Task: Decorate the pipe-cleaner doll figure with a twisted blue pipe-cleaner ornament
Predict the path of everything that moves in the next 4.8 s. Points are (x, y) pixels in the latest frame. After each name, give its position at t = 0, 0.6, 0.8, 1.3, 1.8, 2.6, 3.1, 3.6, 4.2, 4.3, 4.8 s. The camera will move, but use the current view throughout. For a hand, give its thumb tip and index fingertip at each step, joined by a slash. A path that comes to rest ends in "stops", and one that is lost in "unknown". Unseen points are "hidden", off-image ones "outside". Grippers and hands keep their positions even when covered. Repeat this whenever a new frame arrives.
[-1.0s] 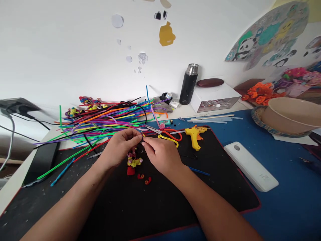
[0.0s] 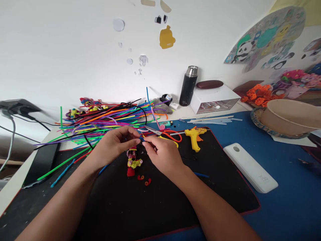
left hand: (142, 141)/(139, 138) (140, 140)/(140, 140) (140, 140)/(140, 141) (137, 140)/(138, 137) (138, 144)/(138, 140) (142, 142)/(138, 147) (141, 145)/(137, 149) (143, 143)/(138, 147) (143, 142)/(139, 145) (141, 140)/(138, 145) (140, 142)/(136, 148)
right hand: (145, 143)/(142, 140) (144, 143)/(141, 141) (144, 143)/(141, 141) (145, 143)/(141, 142) (144, 143)/(141, 142) (142, 146)/(140, 148) (143, 145)/(141, 146) (143, 146)/(140, 147) (143, 145)/(141, 147) stops

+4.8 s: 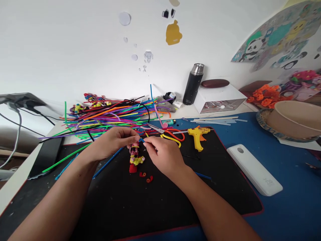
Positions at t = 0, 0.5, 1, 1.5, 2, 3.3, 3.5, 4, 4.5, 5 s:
left hand: (143, 139)/(139, 145) (144, 143)/(140, 143) (140, 141)/(142, 142) (138, 141)/(139, 145) (141, 145)/(141, 143) (145, 140)/(139, 145) (145, 138)/(139, 143) (145, 136)/(139, 141) (143, 136)/(138, 141) (143, 139)/(138, 144)

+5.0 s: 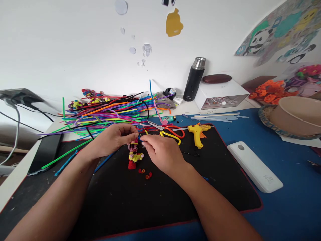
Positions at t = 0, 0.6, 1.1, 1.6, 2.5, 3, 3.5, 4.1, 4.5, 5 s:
left hand: (141, 135)/(137, 141) (142, 135)/(137, 141) (143, 138)/(137, 143) (143, 139)/(138, 143) (143, 144)/(138, 147) (146, 144)/(140, 147) (143, 142)/(137, 147) (145, 144)/(139, 148) (144, 145)/(139, 148) (140, 132)/(138, 141)
right hand: (144, 142)/(140, 139) (144, 143)/(140, 139) (145, 144)/(140, 144) (144, 142)/(141, 140) (147, 142)/(146, 144) (146, 142)/(145, 144) (147, 143)/(145, 145) (146, 144)/(145, 147) (146, 143)/(145, 147) (148, 140)/(145, 143)

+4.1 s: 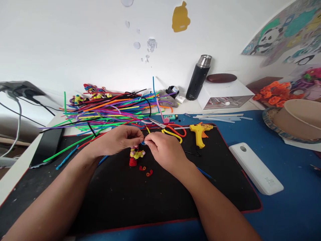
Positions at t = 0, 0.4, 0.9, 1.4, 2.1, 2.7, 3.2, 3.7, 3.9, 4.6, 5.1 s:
left hand: (147, 142)/(140, 145) (146, 143)/(140, 146) (143, 129)/(139, 138) (144, 139)/(145, 137) (146, 138)/(144, 138) (146, 138)/(143, 139) (146, 139)/(147, 136) (144, 137)/(146, 138) stops

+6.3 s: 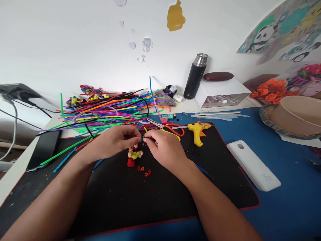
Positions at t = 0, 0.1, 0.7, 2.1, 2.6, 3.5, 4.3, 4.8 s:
blue pipe cleaner: (142, 139) (142, 139) (143, 139) (145, 138) (144, 135) (143, 135) (143, 132) (142, 131)
left hand: (145, 140)/(139, 144) (144, 139)/(140, 143) (145, 143)/(142, 144) (147, 144)/(141, 145) (146, 139)/(139, 143) (146, 136)/(140, 140) (145, 130)/(141, 135) (146, 129)/(140, 133)
right hand: (146, 139)/(145, 141) (147, 138)/(145, 140) (147, 138)/(144, 139) (148, 138)/(146, 140) (148, 135)/(147, 137) (147, 136)/(145, 137) (146, 137)/(143, 136) (145, 139)/(141, 131)

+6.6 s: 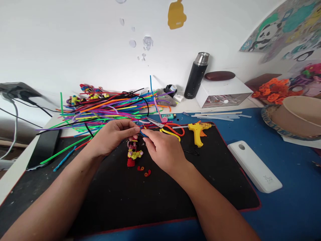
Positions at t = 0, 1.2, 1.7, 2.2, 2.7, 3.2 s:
blue pipe cleaner: (141, 131) (141, 132) (141, 134) (142, 134) (143, 137) (144, 138)
left hand: (143, 130)/(139, 134) (143, 128)/(139, 133) (145, 131)/(139, 136) (145, 132)/(139, 137) (146, 134)/(140, 139) (147, 137)/(141, 141)
right hand: (146, 138)/(141, 131) (145, 138)/(141, 133) (148, 139)/(141, 137) (146, 138)/(144, 137) (148, 136)/(147, 140) (148, 136)/(147, 139)

